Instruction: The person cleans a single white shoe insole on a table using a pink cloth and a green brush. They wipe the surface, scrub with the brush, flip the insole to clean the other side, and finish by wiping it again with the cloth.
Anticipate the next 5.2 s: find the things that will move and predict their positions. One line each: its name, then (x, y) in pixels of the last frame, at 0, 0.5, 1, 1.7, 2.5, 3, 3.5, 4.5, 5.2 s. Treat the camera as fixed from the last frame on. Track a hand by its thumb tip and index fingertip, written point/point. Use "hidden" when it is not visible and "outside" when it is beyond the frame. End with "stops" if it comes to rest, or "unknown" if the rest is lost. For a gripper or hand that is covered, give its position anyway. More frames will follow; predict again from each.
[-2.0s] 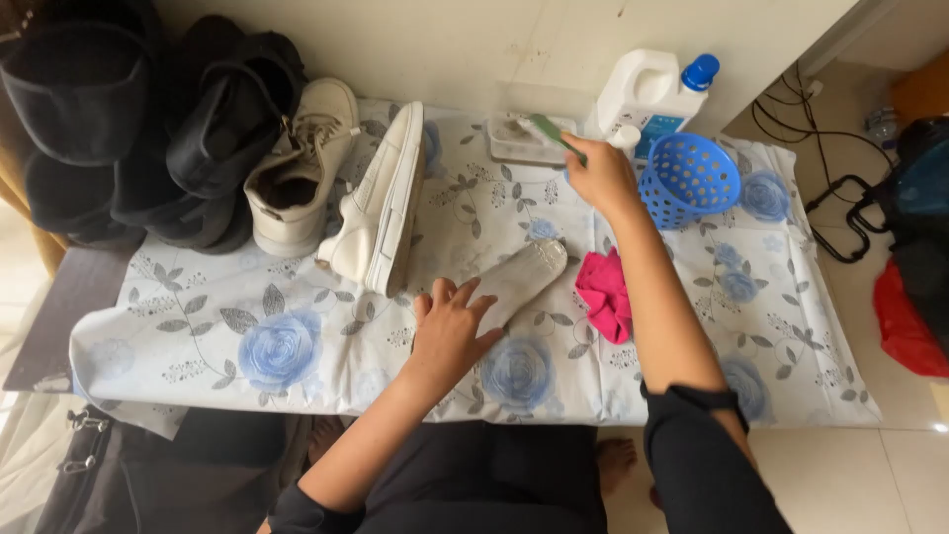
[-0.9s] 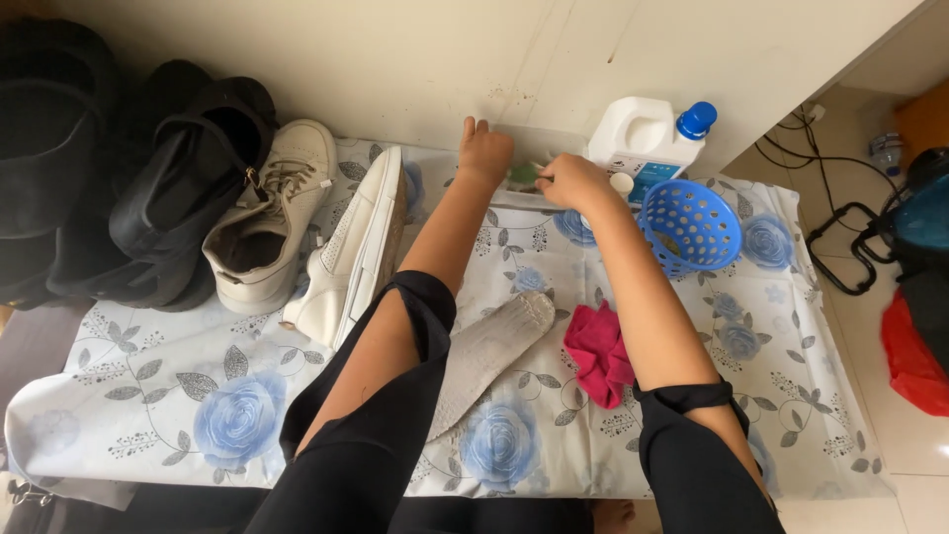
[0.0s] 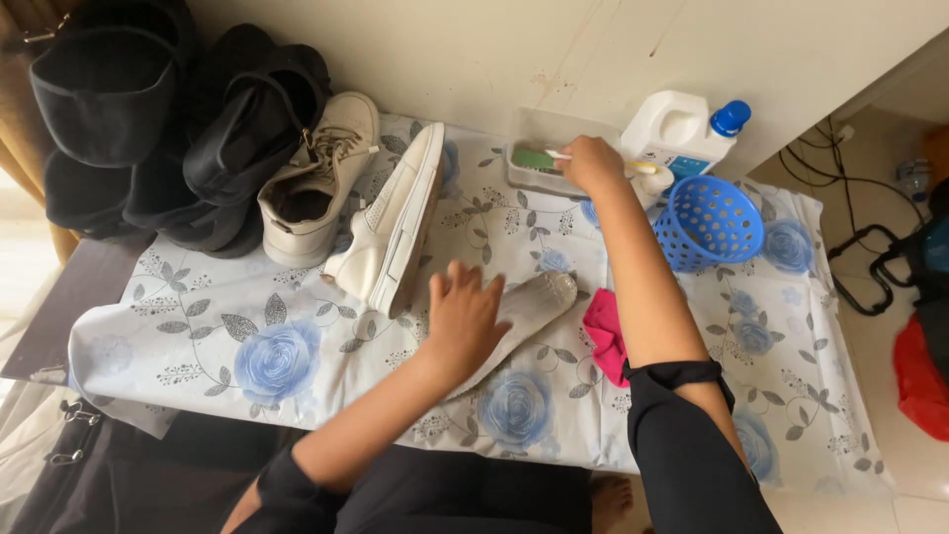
pink cloth: (605, 335) (609, 344) (503, 314) (457, 344) (550, 349) (548, 388) (505, 304) (411, 391) (410, 385)
white-grey shoe insole: (515, 320) (497, 338) (471, 354) (494, 343) (447, 419) (447, 419) (447, 419) (475, 346) (475, 347)
yellow and white toothbrush: (629, 165) (586, 176) stops
left hand: (507, 326)/(499, 281) (443, 364)/(431, 328) (409, 376)/(413, 365) (414, 381)/(415, 370) (493, 397)/(460, 317) (496, 373)/(492, 352) (402, 360)/(406, 336) (429, 346)/(438, 329) (389, 379)/(392, 363)
right hand: (557, 164)/(563, 155) (616, 336)/(621, 314) (492, 354)/(485, 330) (466, 351)/(471, 333) (546, 330)/(545, 303) (534, 380)/(538, 341) (510, 336)/(513, 304) (441, 413)/(411, 382) (430, 419)/(398, 394)

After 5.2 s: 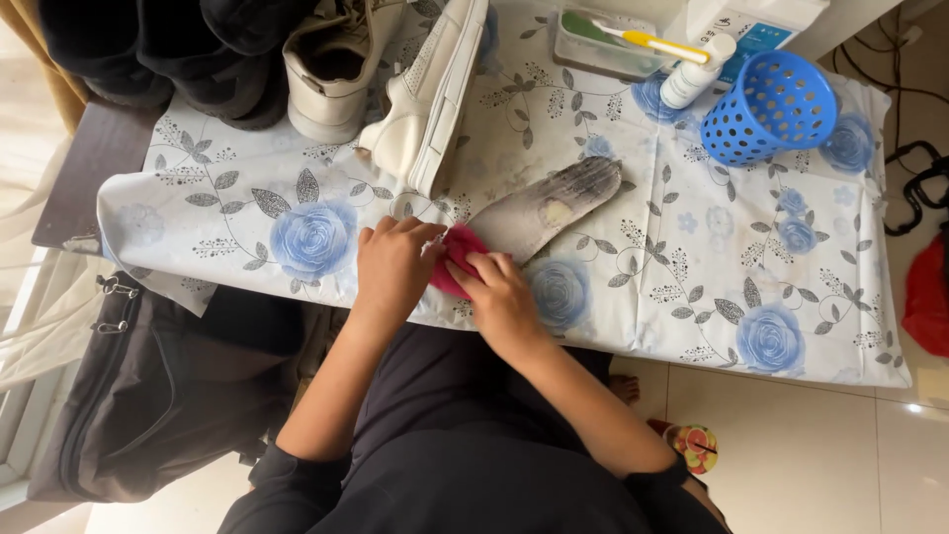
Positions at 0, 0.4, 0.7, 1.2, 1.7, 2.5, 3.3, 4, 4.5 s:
pink cloth: (457, 260) (450, 281) (514, 209) (488, 244) (516, 212) (496, 231) (500, 231) (532, 189) (527, 193)
white-grey shoe insole: (531, 217) (534, 220) (534, 225) (544, 209) (552, 202) (553, 202) (553, 202) (521, 226) (521, 226)
left hand: (439, 249)/(442, 233) (434, 244)/(440, 222) (427, 238)/(430, 219) (475, 254)/(482, 223) (481, 272)/(480, 251) (482, 272)/(478, 254) (474, 272)/(475, 254) (439, 250)/(435, 224) (438, 232)/(434, 204)
right hand: (478, 293)/(447, 266) (476, 308)/(445, 288) (528, 245)/(516, 211) (499, 281)/(480, 253) (539, 242)/(527, 219) (517, 264)/(503, 246) (513, 256)/(513, 240) (550, 222)/(542, 192) (539, 232)/(532, 194)

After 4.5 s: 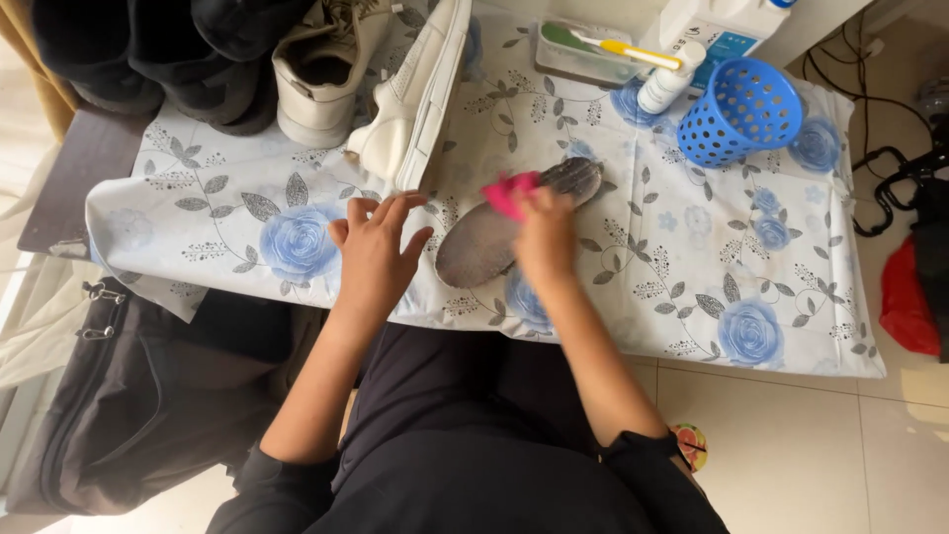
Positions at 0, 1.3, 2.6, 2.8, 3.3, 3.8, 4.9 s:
green scrub brush: (568, 37) (568, 37) (568, 37) (568, 37) (573, 38) (572, 39) (630, 28)
pink cloth: (512, 194) (585, 150) (683, 177) stops
white-grey shoe insole: (504, 228) (524, 218) (537, 199) (539, 196) (554, 186) (550, 189) (559, 203)
yellow and white toothbrush: (624, 49) (624, 49) (624, 49) (612, 25) outside stops
left hand: (426, 232)/(421, 205) (494, 273)/(488, 250) (499, 262)/(486, 195) (474, 241)/(467, 197) (482, 220)/(474, 187) (471, 226)/(467, 191) (551, 251)/(518, 196)
right hand: (526, 234)/(518, 198) (585, 175)/(586, 164) (655, 40)/(646, 19) (615, 41)/(606, 38) (607, 41)/(604, 35) (606, 46)/(605, 44) (643, 64)/(643, 33)

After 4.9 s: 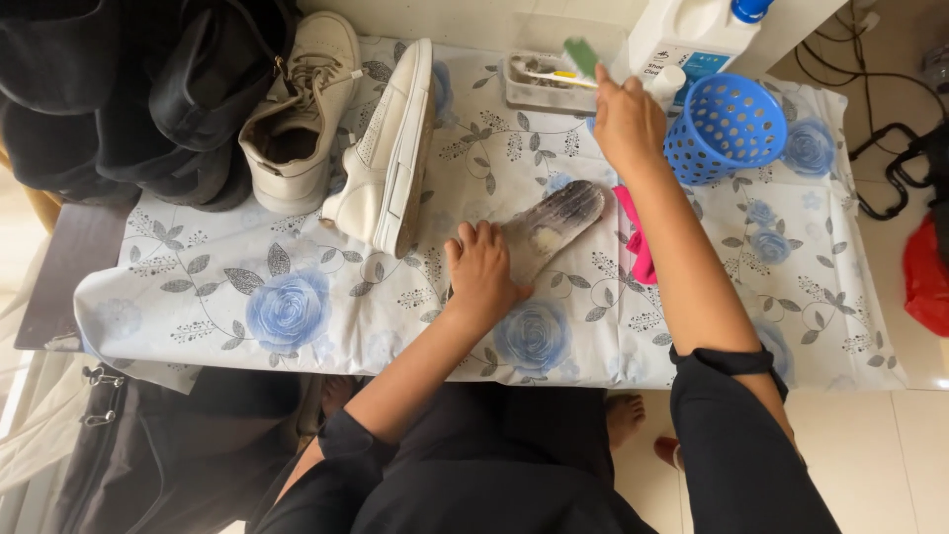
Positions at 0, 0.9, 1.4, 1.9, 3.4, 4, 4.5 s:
green scrub brush: (586, 61) (569, 230) (567, 234) (575, 226) (571, 221) (571, 222) (549, 251)
white-grey shoe insole: (535, 240) (513, 265) stops
left hand: (531, 291)/(492, 238) (522, 314)/(502, 270) (527, 315)/(503, 275) (530, 305)/(511, 258) (525, 310)/(508, 263) stops
right hand: (602, 96)/(600, 65) (589, 272)/(588, 239) (572, 287)/(575, 244) (580, 257)/(569, 223) (575, 263)/(570, 224) (574, 272)/(572, 224) (567, 298)/(559, 254)

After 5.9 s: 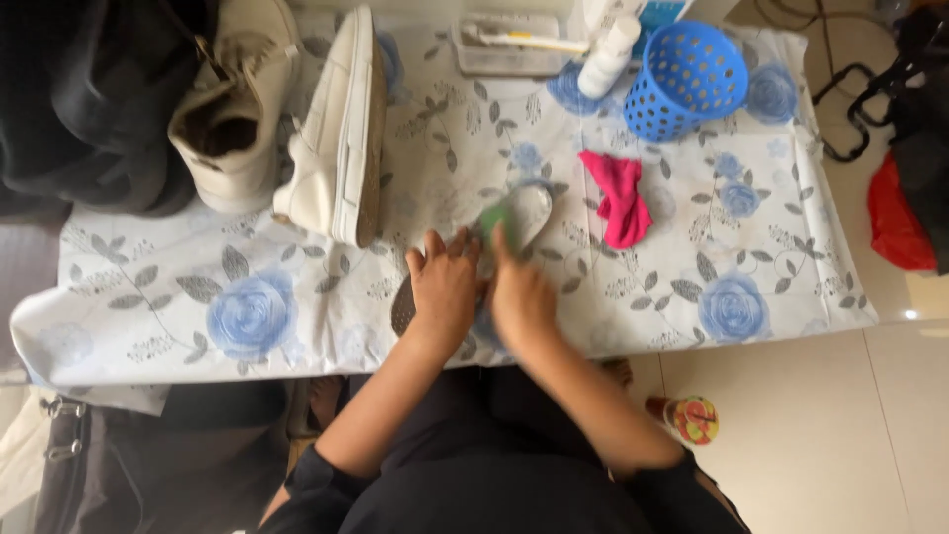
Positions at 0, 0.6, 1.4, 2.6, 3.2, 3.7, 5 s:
green scrub brush: (497, 221) (503, 209) (546, 192) (548, 200) (546, 205) (509, 280) (490, 221)
right hand: (502, 272)/(494, 227) (507, 260)/(505, 216) (552, 236)/(548, 194) (558, 249)/(550, 205) (556, 253)/(550, 209) (533, 327)/(510, 285) (508, 269)/(495, 231)

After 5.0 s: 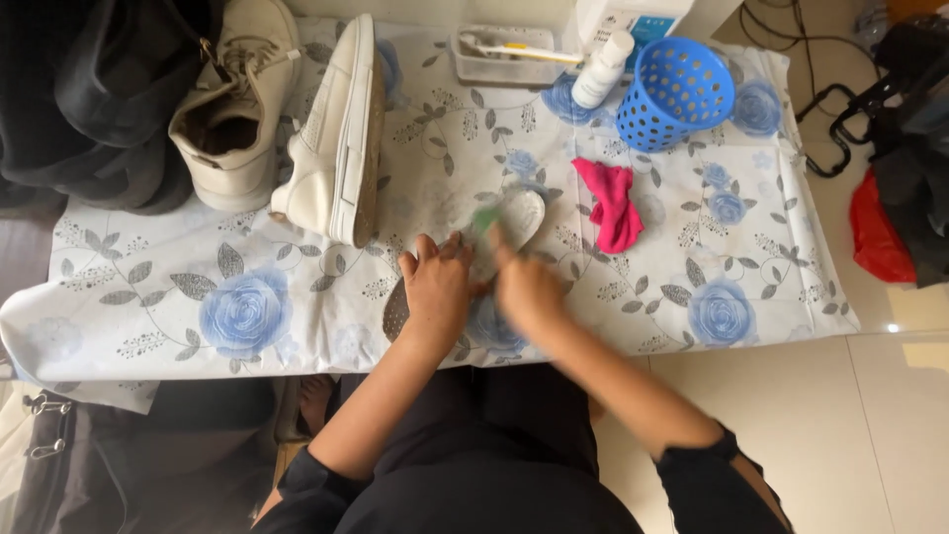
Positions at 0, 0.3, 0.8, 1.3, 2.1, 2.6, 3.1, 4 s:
green scrub brush: (486, 224) (483, 229) (541, 209) (527, 228) (533, 204) (491, 264) (534, 204) (526, 237)
right hand: (504, 271)/(491, 234) (499, 275)/(483, 234) (544, 262)/(542, 216) (521, 276)/(529, 230) (516, 251)/(533, 210) (487, 315)/(495, 269) (525, 238)/(538, 205) (515, 284)/(530, 238)

